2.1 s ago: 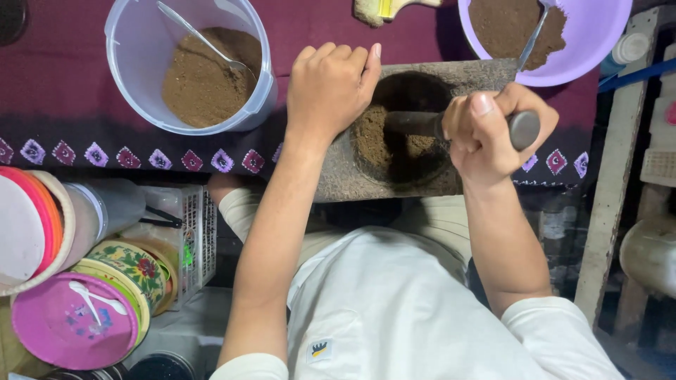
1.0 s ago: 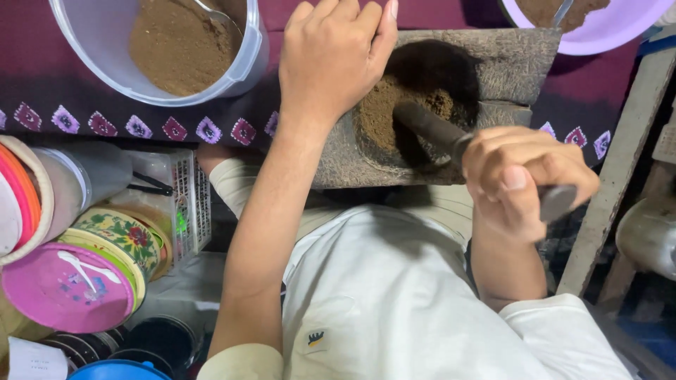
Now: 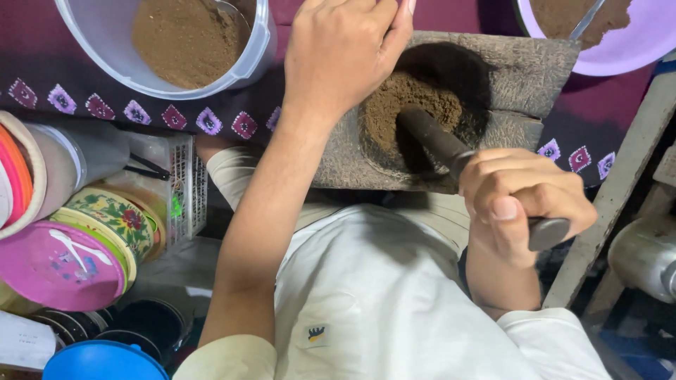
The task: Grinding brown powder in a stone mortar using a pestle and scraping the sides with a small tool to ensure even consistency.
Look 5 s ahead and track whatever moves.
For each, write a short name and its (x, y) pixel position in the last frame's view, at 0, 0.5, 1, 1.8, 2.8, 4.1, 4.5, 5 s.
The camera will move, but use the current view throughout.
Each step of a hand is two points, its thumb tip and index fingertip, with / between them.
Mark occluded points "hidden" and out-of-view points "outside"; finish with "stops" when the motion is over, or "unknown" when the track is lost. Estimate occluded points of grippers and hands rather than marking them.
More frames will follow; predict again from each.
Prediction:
dark long pestle: (465, 164) (488, 132) (478, 161) (489, 193) (500, 210) (447, 176) (523, 171) (539, 212)
rectangular stone mortar: (425, 111) (437, 101) (429, 125) (416, 129) (418, 127) stops
left hand: (407, 2)/(388, 20) outside/(385, 31) (413, 16)/(382, 49) (404, 20)/(380, 44) (410, 15)/(386, 33) (409, 9)/(389, 23) (405, 9)/(385, 27) (407, 11)/(384, 29)
right hand: (495, 198)/(517, 221) (519, 175)/(527, 196) (514, 169)/(513, 202) (587, 240)/(582, 248) (577, 267)/(583, 284) (480, 187)/(495, 210) (592, 213)/(581, 232) (627, 309)/(609, 282)

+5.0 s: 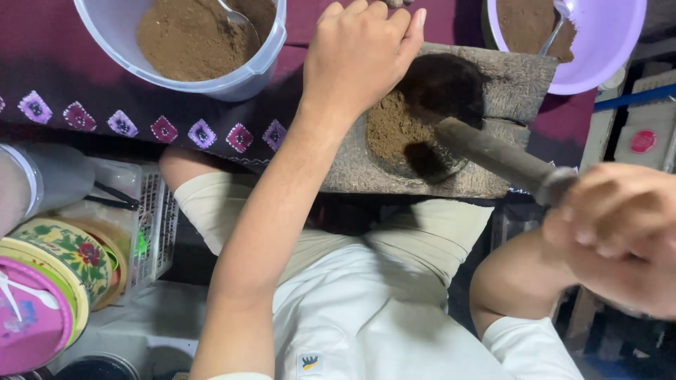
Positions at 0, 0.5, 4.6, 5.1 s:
dark long pestle: (555, 186) hidden (548, 132) (555, 129)
left hand: (422, 14)/(396, 36) (421, 15)/(397, 31) (434, 51)/(444, 48) unknown

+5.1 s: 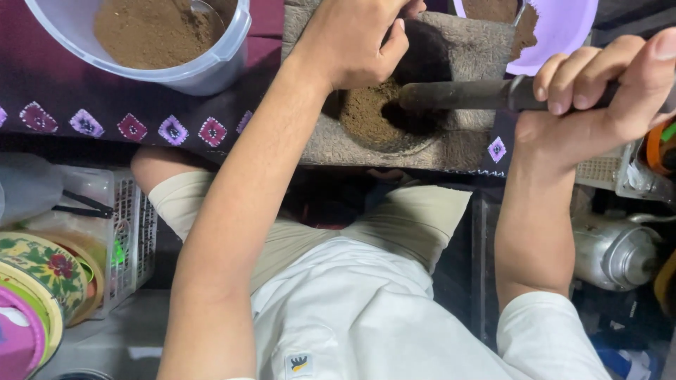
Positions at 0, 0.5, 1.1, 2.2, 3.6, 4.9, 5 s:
dark long pestle: (520, 95) (529, 95) hidden (451, 13) (454, 66) (461, 169) (407, 128)
rectangular stone mortar: (396, 88) (396, 87) hidden (400, 80) (400, 80) (394, 101) (391, 96)
right hand: (663, 51)/(596, 98) (673, 60)/(613, 99) unknown

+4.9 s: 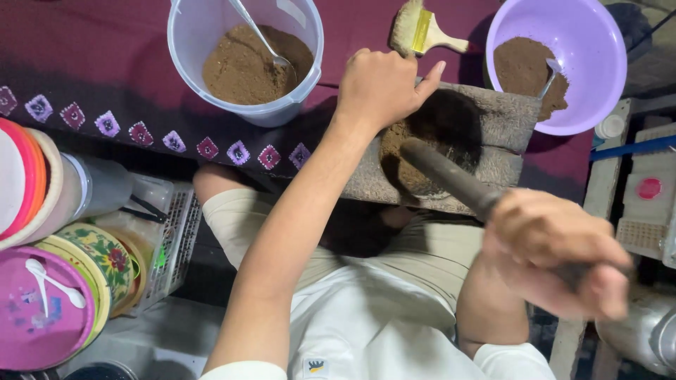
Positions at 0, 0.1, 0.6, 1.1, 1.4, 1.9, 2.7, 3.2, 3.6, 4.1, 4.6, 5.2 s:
dark long pestle: (488, 205) (443, 167) (449, 181) (457, 176) (549, 222) (567, 230) (467, 179) (458, 175) (496, 217) (501, 214) (509, 208) (481, 168)
left hand: (441, 65)/(394, 90) (440, 64)/(391, 93) (442, 67)/(393, 91) (441, 66)/(390, 95) (440, 66)/(389, 95) (440, 66)/(387, 98) (446, 83)/(400, 83) (448, 75)/(400, 75) (448, 75)/(399, 76) (443, 69)/(392, 83) (441, 67)/(389, 86) (443, 69)/(391, 81)
right hand: (595, 271)/(536, 256) (503, 205)/(475, 209) (500, 221)/(471, 226) (532, 203)/(496, 208) outside/(614, 282) outside/(644, 302) (539, 200)/(502, 207) (504, 214)/(470, 213) (589, 291)/(531, 277) (584, 280)/(532, 266) (601, 274)/(542, 258) (542, 211)/(532, 208)

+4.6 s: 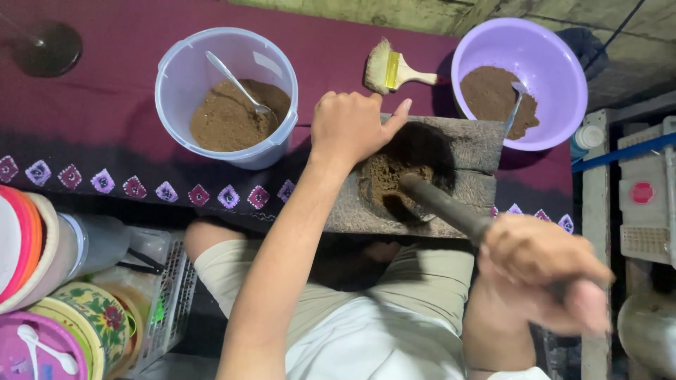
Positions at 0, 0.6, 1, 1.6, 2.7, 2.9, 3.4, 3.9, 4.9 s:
dark long pestle: (482, 230) (454, 194) (539, 256) (500, 270) (474, 166) (423, 131) (441, 92) (434, 79) (458, 164)
rectangular stone mortar: (407, 174) (407, 175) (407, 175) (407, 174) (408, 167) (408, 160) (404, 151) (404, 149) (401, 159)
left hand: (408, 104)/(363, 125) (408, 106)/(365, 121) (410, 111)/(368, 116) (410, 114)/(368, 115) (395, 95)/(374, 114) (394, 87)/(371, 105) (433, 99)/(398, 92) (455, 68)/(452, 64) (504, 135)/(475, 163)
right hand: (576, 289)/(521, 278) (517, 230)/(507, 228) (657, 347)/(594, 342) (553, 297)/(518, 310) (594, 172)/(536, 182) (458, 63)/(436, 96) (494, 15)/(463, 2) (494, 25)/(487, 12) (412, 99)/(424, 106)

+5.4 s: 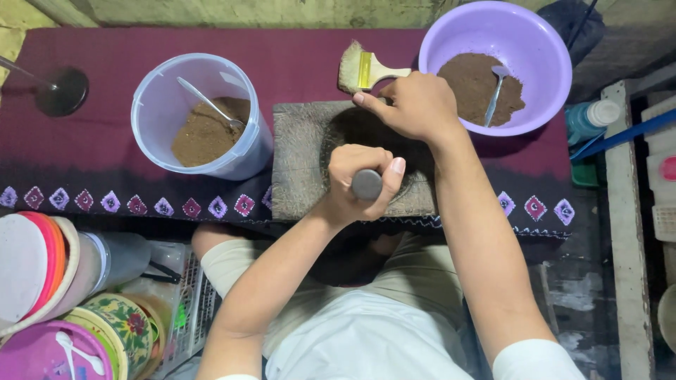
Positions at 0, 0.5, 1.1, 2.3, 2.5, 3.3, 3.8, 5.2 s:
dark long pestle: (367, 179) (371, 199) (342, 150) (301, 116) (301, 119) (373, 124) (382, 131) (365, 158)
rectangular stone mortar: (357, 160) (357, 162) (361, 153) (357, 134) (357, 134) (361, 140) stops
left hand: (398, 161)/(373, 189) (403, 184)/(376, 209) (359, 121)/(352, 152) (298, 69)/(298, 93) (300, 72)/(296, 96) (422, 86)/(396, 119) (440, 97)/(415, 128) (406, 141)/(381, 166)
right hand: (356, 96)/(377, 103) (357, 99)/(375, 102) (364, 90)/(374, 87) (389, 128)/(403, 66) (411, 95)/(427, 57) (475, 81)/(469, 51) (447, 75)/(431, 79) (434, 95)/(454, 61)

